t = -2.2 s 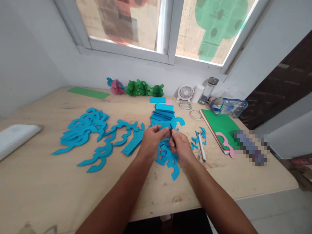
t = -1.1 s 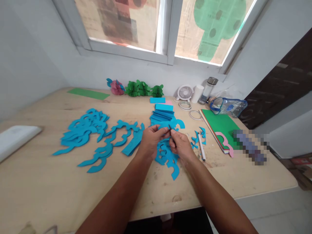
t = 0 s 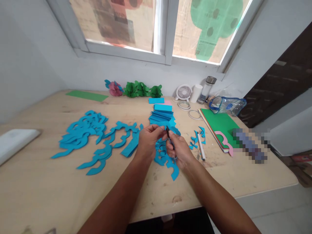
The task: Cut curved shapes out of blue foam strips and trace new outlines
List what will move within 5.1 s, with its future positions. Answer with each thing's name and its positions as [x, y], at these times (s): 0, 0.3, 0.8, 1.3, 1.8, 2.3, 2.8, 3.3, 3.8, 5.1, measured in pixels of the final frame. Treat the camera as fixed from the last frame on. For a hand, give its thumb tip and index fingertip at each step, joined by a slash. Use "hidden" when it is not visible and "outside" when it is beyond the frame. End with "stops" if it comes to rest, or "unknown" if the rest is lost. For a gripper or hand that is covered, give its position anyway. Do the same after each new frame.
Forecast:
small black snips: [169, 135] [170, 135] [169, 136] [169, 136] [169, 136] [169, 136] [168, 136] [167, 137] [180, 128] [171, 134]
curved blue foam piece: [173, 131] [174, 128] [172, 130] [170, 127] [170, 127] [170, 127] [169, 126] [168, 127] [167, 125] [165, 120]
left hand: [167, 127]/[163, 133] [168, 128]/[165, 133] [167, 129]/[164, 133] [167, 130]/[162, 134] [167, 130]/[161, 133] [167, 129]/[161, 133] [166, 129]/[161, 133] [165, 131]/[161, 133] [166, 128]/[159, 128] [165, 127]/[161, 128]
right hand: [168, 130]/[166, 138] [170, 128]/[168, 139] [169, 130]/[165, 139] [168, 130]/[165, 141] [169, 130]/[164, 141] [169, 130]/[163, 139] [168, 131]/[163, 141] [167, 133]/[164, 145] [173, 128]/[173, 129] [171, 129]/[167, 139]

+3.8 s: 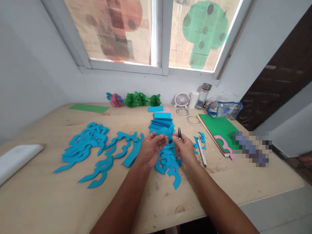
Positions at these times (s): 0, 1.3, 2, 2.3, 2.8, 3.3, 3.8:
small black snips: [179, 135] [171, 141] stops
left hand: [166, 136]/[159, 136] [165, 134]/[161, 136] [167, 136]/[165, 139] stops
right hand: [172, 135]/[173, 136] [171, 136]/[168, 146] [170, 137]/[172, 151] [170, 137]/[171, 151] [170, 137]/[168, 149] [170, 137]/[171, 151] [170, 137]/[168, 149]

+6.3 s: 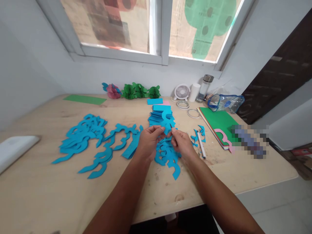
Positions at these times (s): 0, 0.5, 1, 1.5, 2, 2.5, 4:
small black snips: [172, 131] [184, 126] [191, 123] [187, 124] [183, 125] [181, 126] [181, 127]
curved blue foam piece: [167, 122] [174, 128] [168, 126] [147, 134] [134, 139] [138, 147] [152, 161]
left hand: [167, 128]/[163, 131] [174, 135]/[169, 136] [166, 130]/[163, 128] [150, 135]/[150, 132] [134, 140]/[134, 142] [129, 143]/[131, 140] [136, 142]/[134, 142]
right hand: [172, 127]/[168, 137] [175, 127]/[177, 131] [183, 122]/[181, 125] [182, 125]/[179, 126] [176, 127]/[174, 129] [175, 129]/[172, 130] [174, 129]/[171, 130]

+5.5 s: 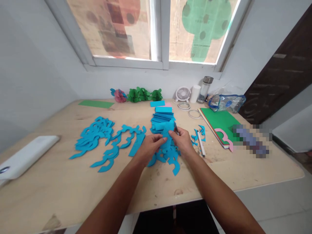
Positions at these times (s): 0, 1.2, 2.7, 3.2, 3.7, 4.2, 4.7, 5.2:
small black snips: [176, 129] [170, 136] [170, 135] [169, 135] [168, 133] stops
rectangular blue foam strip: [163, 129] [153, 124] stops
left hand: [169, 139]/[165, 143] [162, 124]/[161, 127] [163, 125]/[162, 127] [164, 125]/[162, 127] [164, 125]/[163, 130] [165, 127]/[163, 133] stops
right hand: [168, 131]/[172, 135] [168, 128]/[166, 136] [168, 128]/[169, 140] [167, 128]/[165, 136] stops

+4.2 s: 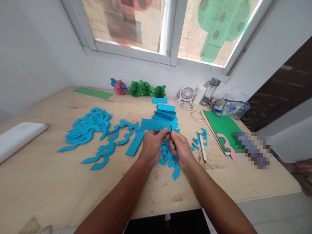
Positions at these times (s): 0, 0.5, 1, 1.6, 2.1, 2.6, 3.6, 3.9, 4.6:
right hand: [171, 131]/[168, 139] [171, 130]/[169, 140] [170, 131]/[168, 140] [171, 130]/[167, 141] [170, 131]/[167, 142] [170, 130]/[167, 142] [169, 131]/[166, 143] stops

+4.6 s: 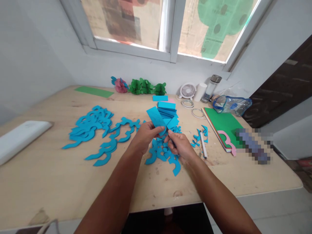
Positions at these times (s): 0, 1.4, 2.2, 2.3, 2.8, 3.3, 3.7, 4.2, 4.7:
rectangular blue foam strip: [157, 120] [160, 122] [163, 123] [163, 123] [163, 125] [163, 127] [164, 127] [163, 129] [162, 126]
left hand: [166, 128]/[162, 132] [167, 129]/[159, 134] [167, 130]/[161, 134] [166, 129]/[161, 133] [166, 132]/[160, 134] [166, 133]/[159, 137] [165, 134]/[160, 137] [165, 135]/[156, 139] [165, 132]/[159, 134]
right hand: [168, 130]/[165, 141] [167, 130]/[166, 141] [167, 130]/[166, 141] [167, 130]/[166, 141] [165, 132]/[166, 143] [166, 133]/[166, 145] [166, 134]/[166, 146] [166, 136]/[167, 148] [167, 134]/[168, 144]

